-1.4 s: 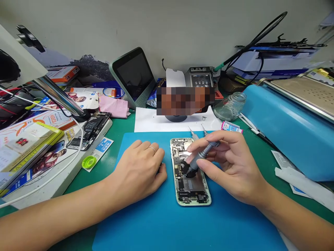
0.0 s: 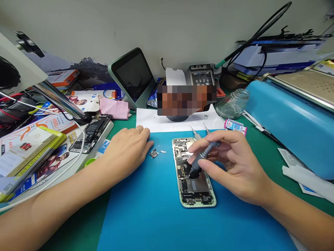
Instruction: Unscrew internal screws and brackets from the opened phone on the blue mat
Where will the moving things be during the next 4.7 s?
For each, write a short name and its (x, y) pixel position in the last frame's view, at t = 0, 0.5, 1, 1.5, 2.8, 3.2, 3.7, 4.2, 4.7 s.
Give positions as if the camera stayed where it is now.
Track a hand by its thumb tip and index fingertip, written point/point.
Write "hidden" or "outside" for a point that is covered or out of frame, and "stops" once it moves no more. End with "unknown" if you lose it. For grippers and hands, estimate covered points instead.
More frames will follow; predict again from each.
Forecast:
gray precision screwdriver: (201, 157) (202, 156) (204, 154) (220, 135) (204, 156) (239, 122) (242, 120) (223, 139) (226, 148)
left hand: (147, 141)/(143, 142) (150, 141)/(144, 143) (148, 139)/(143, 143) (174, 172)/(165, 181) (185, 219)/(189, 196) (183, 216)/(189, 197) (186, 225)/(187, 197) (185, 224)/(187, 200) (185, 219)/(187, 198)
right hand: (201, 158)/(206, 142) (201, 157)/(206, 143) (201, 155)/(208, 140) (213, 138)/(218, 112) (201, 158)/(204, 137) (230, 120)/(245, 107) (246, 116)/(240, 115) (221, 144)/(218, 131) (230, 145)/(222, 145)

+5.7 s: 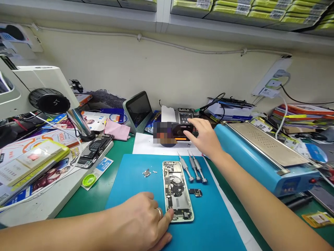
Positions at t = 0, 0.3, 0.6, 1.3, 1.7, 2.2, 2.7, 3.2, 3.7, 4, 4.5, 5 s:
right hand: (186, 130)/(185, 121) (190, 126)/(184, 124) (188, 132)/(186, 121) (184, 141)/(180, 130) (187, 138)/(188, 124) (171, 141)/(168, 129) (160, 144)/(159, 127) (159, 144)/(158, 126) (159, 143)/(157, 126) (177, 133)/(180, 119) (187, 133)/(190, 120) (194, 131)/(196, 118)

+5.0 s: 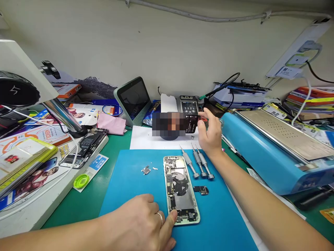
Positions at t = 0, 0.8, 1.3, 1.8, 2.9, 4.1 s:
right hand: (200, 122)/(202, 106) (195, 124)/(197, 107) (198, 123)/(195, 110) (194, 124)/(194, 110) (184, 131)/(185, 115) (183, 130)/(187, 112)

